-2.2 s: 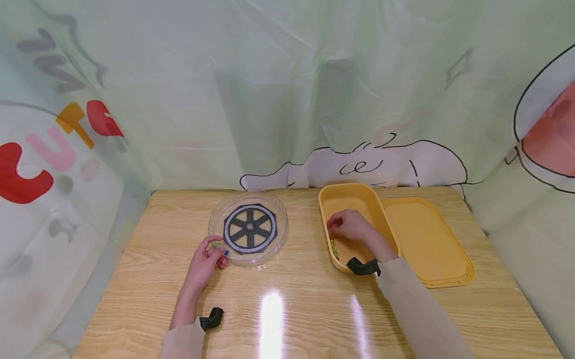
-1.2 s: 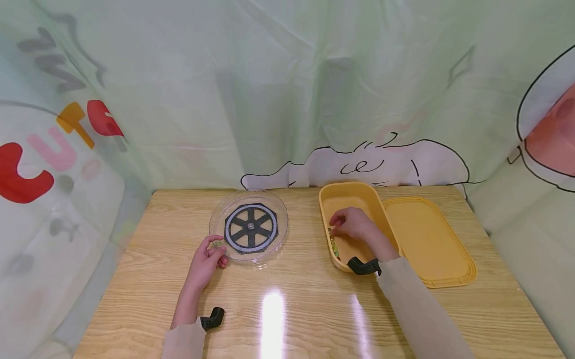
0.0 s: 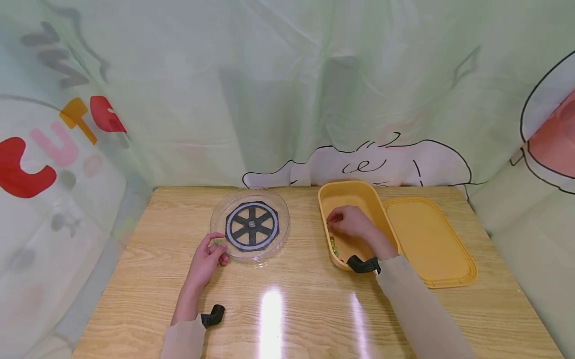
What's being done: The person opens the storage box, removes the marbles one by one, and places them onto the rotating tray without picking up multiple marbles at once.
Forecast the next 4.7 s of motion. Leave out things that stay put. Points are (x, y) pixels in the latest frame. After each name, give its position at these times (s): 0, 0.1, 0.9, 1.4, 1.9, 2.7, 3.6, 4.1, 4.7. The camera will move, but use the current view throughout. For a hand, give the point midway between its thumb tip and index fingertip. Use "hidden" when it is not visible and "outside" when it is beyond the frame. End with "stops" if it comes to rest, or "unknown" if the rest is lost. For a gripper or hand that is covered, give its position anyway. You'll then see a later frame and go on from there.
clear glass marble: hidden (330, 220) (332, 214) (328, 213) (318, 213) (287, 229) (276, 235) hidden hidden
right hand: (342, 224) (343, 222) (345, 214) (341, 212) (330, 212) (299, 228) (287, 234) (291, 232) (311, 217)

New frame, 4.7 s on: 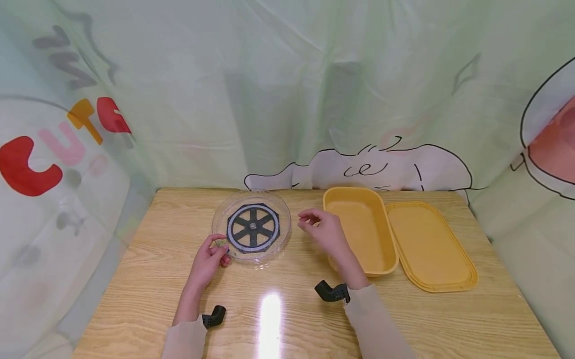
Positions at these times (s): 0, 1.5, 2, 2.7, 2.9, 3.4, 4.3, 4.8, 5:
right hand: (312, 220) (343, 219) (343, 226) (341, 229) stops

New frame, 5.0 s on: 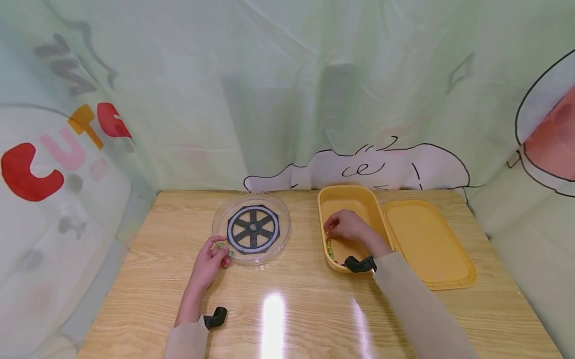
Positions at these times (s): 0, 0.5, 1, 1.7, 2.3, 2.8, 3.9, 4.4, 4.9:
pale glass marble: (327, 233) (328, 231) (328, 222) (332, 215) (312, 217) (290, 221) (274, 227) (274, 243) (274, 243)
right hand: (340, 232) (339, 231) (340, 225) (343, 218) (324, 219) (301, 223) (287, 229) (292, 226) (317, 214)

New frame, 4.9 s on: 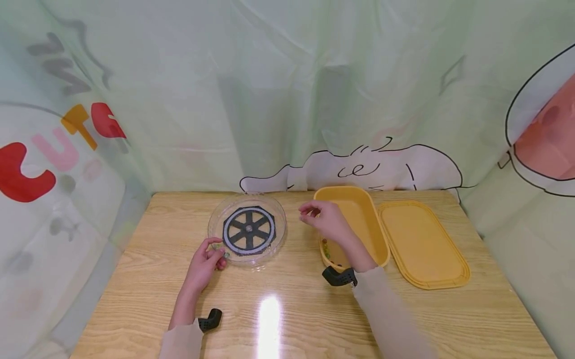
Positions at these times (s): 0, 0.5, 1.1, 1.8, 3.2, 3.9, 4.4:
yellow-green glass marble: (324, 241) (324, 241) (324, 241) (325, 242) (326, 241) (324, 238) (330, 219)
right hand: (313, 215) (335, 217) (341, 238) (341, 242) (339, 241) (338, 237) (341, 219)

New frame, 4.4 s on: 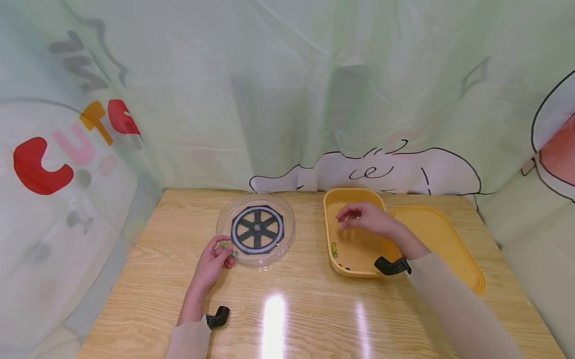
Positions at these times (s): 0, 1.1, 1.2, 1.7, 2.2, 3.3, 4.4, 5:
yellow-green glass marble: (340, 221) (283, 225) (279, 227) (271, 232) (269, 229) (264, 251) stops
right hand: (351, 223) (297, 223) (293, 225) (285, 231) (282, 227) (332, 208) (347, 240) (348, 246)

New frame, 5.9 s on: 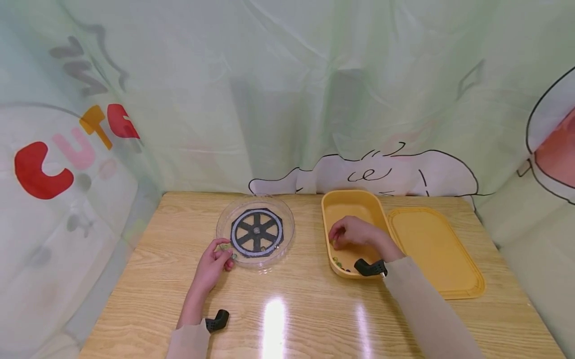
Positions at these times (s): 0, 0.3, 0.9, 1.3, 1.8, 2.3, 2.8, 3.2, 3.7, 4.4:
green glass marble: (332, 241) (332, 240) (330, 232) (324, 231) (297, 231) (278, 233) (273, 235) (272, 247) stops
right hand: (346, 243) (346, 241) (343, 234) (336, 233) (309, 231) (290, 234) (286, 235) (286, 236) (294, 232) (331, 217)

